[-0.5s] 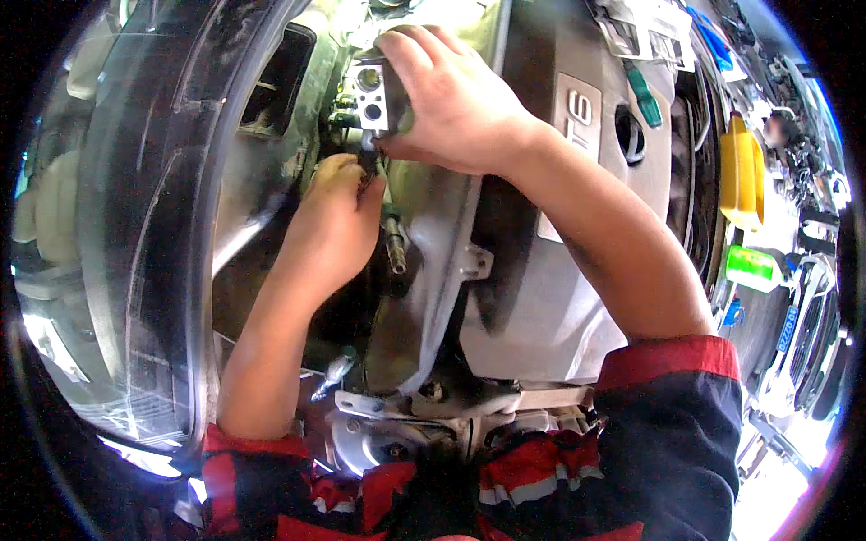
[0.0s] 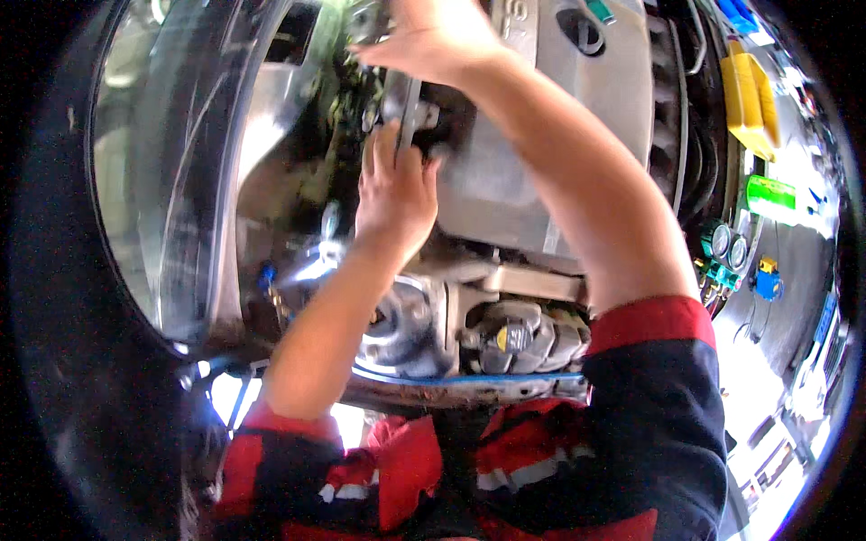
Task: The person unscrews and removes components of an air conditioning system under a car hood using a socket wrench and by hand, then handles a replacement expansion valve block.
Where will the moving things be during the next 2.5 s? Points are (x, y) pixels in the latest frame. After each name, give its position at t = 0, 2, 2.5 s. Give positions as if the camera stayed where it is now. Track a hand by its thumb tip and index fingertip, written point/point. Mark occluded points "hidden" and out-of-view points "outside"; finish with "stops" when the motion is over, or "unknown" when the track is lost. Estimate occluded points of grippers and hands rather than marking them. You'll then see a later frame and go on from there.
silver expansion valve block: (368, 23) outside outside
left hand: (433, 162)/(411, 154) outside outside
right hand: (375, 46)/outside outside outside

